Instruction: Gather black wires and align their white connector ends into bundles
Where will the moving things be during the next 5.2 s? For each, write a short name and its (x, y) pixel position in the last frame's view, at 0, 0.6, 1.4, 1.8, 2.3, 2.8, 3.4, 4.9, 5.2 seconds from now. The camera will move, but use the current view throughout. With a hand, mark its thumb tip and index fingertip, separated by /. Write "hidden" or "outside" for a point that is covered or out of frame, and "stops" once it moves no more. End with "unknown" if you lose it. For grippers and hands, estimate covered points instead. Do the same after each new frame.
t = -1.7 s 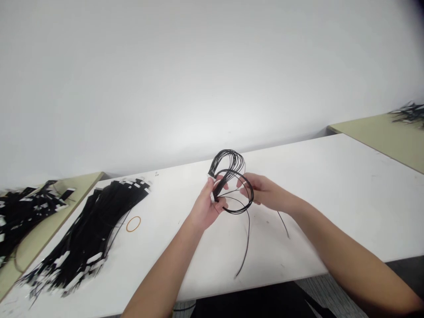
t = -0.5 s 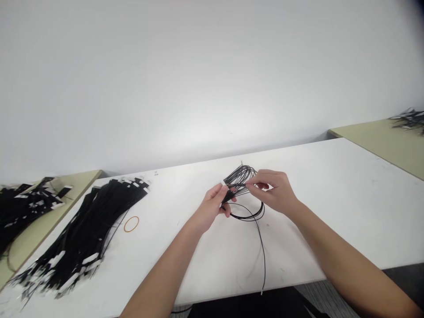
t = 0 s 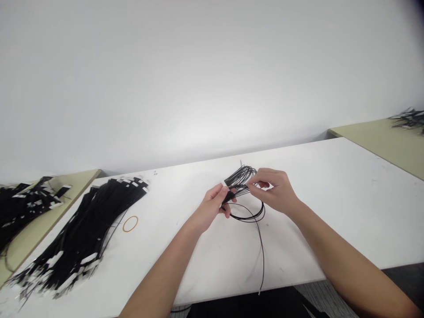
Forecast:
black wire harness with white connectors: (242, 190) (242, 191) (242, 193) (243, 196) (244, 196) (229, 182) (232, 182) (242, 194) (242, 195)
left hand: (228, 186)/(234, 194) (228, 187)/(235, 195) (227, 186)/(234, 196) (231, 189)/(236, 199) (229, 187)/(236, 197) (204, 178)/(217, 187) (210, 179)/(221, 185) (228, 188)/(236, 197) (228, 187)/(236, 197)
right hand: (253, 185)/(251, 189) (255, 185)/(252, 190) (254, 186)/(250, 190) (248, 186)/(246, 189) (246, 184)/(245, 185) (239, 184)/(236, 183) (265, 161)/(263, 163) (249, 185)/(245, 188) (249, 186)/(245, 188)

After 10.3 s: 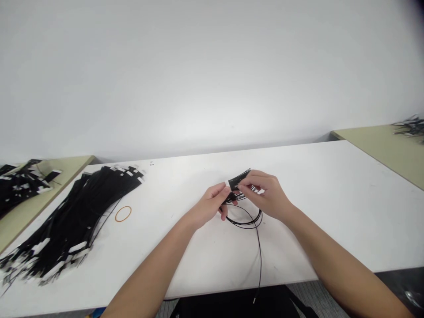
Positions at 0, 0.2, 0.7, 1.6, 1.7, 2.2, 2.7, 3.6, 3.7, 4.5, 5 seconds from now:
black wire harness with white connectors: (241, 195) (241, 196) (242, 195) (230, 174) (231, 174) (243, 188) stops
left hand: (230, 186)/(237, 194) (231, 187)/(237, 194) (229, 185)/(236, 193) (210, 171)/(219, 174) (210, 171)/(220, 175) (222, 179)/(232, 188) (226, 181)/(232, 188) (226, 182)/(233, 189) (227, 183)/(233, 190) (228, 185)/(234, 192) (229, 186)/(234, 194)
right hand: (243, 186)/(241, 192) (243, 187)/(241, 193) (242, 185)/(240, 189) (264, 166)/(259, 170) (273, 161)/(266, 164) (280, 152)/(272, 148) (250, 183)/(250, 185) (249, 182)/(252, 189) (249, 181)/(253, 189) (250, 180)/(255, 188) (250, 182)/(257, 190)

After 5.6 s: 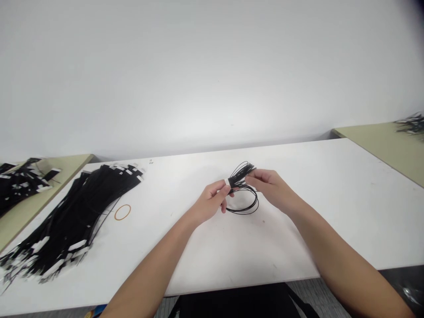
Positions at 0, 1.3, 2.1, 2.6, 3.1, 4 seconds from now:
black wire harness with white connectors: (242, 185) (255, 175) (268, 180) (310, 184) (343, 187) (342, 186)
left hand: (229, 185)/(234, 193) (231, 194)/(229, 175) (244, 206)/(245, 204) (142, 183)/(138, 177) (116, 188)/(121, 182) unknown
right hand: (246, 178)/(246, 186) (288, 147)/(269, 163) (280, 156)/(272, 184) unknown

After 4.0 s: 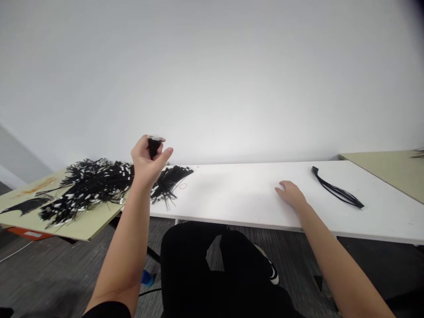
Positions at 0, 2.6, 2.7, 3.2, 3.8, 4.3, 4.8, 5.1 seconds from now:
black wire harness with loose ends: (154, 148) (252, 182) (253, 185) (246, 188) (240, 173) (246, 180) stops
left hand: (172, 149)/(165, 142) (231, 168)/(234, 164) (228, 170)/(231, 165) (227, 172)/(229, 168) (220, 165)/(220, 163) (230, 165)/(231, 167) (233, 173)/(229, 166) (231, 177)/(231, 166)

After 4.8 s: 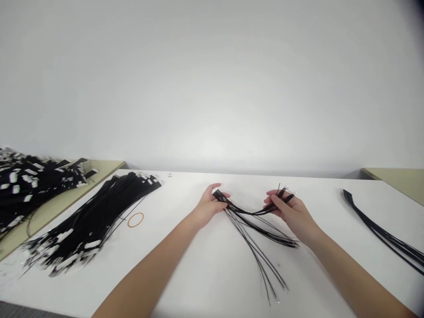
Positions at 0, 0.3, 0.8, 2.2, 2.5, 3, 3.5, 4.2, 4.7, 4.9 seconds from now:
black wire harness with loose ends: (252, 221) (251, 223) (259, 225) (261, 254) (255, 262) (254, 263) (250, 254) (247, 251) (250, 253) (255, 255)
left hand: (228, 205)/(221, 186) (226, 214)/(225, 187) (226, 233)/(237, 196) (240, 208)/(248, 219) (249, 213)/(248, 225) (249, 214)/(250, 225) (240, 203)/(239, 216) (240, 202)/(238, 214) (244, 202)/(244, 216) (244, 201)/(243, 216)
right hand: (273, 194)/(269, 194) (291, 183)/(278, 183) (309, 177)/(295, 176) (270, 199)/(276, 211) (250, 218)/(262, 229) (254, 227)/(257, 233) (247, 230)/(259, 238) (240, 245)/(244, 256) (237, 255)/(237, 256) (242, 259)/(249, 260)

